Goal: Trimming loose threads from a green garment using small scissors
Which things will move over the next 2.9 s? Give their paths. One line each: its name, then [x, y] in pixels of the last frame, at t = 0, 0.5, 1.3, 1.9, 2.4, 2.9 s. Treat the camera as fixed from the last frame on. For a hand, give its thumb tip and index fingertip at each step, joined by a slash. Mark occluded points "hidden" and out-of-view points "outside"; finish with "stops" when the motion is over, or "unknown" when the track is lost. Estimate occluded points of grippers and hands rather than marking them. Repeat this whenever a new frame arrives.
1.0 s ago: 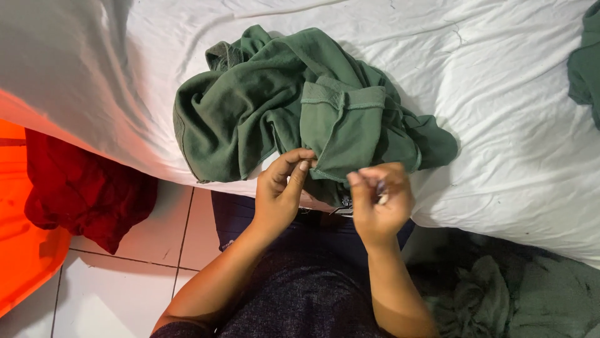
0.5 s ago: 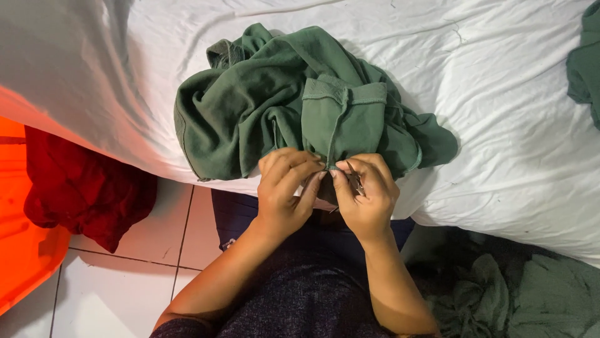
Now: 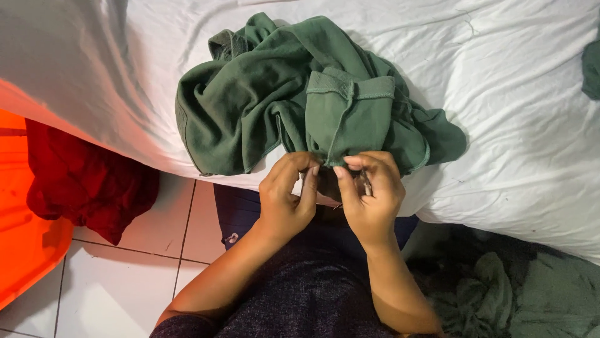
small thread scissors: [365, 181] [342, 198] [323, 190] stops
left hand: [314, 162]/[319, 165] [314, 168]/[311, 159] [307, 166]/[310, 171] [302, 168]/[305, 170] [301, 171]/[305, 175] [298, 177]/[303, 179]
right hand: [342, 165]/[350, 160] [348, 200]/[325, 196] [329, 194]/[315, 198] [325, 185]/[317, 199] stops

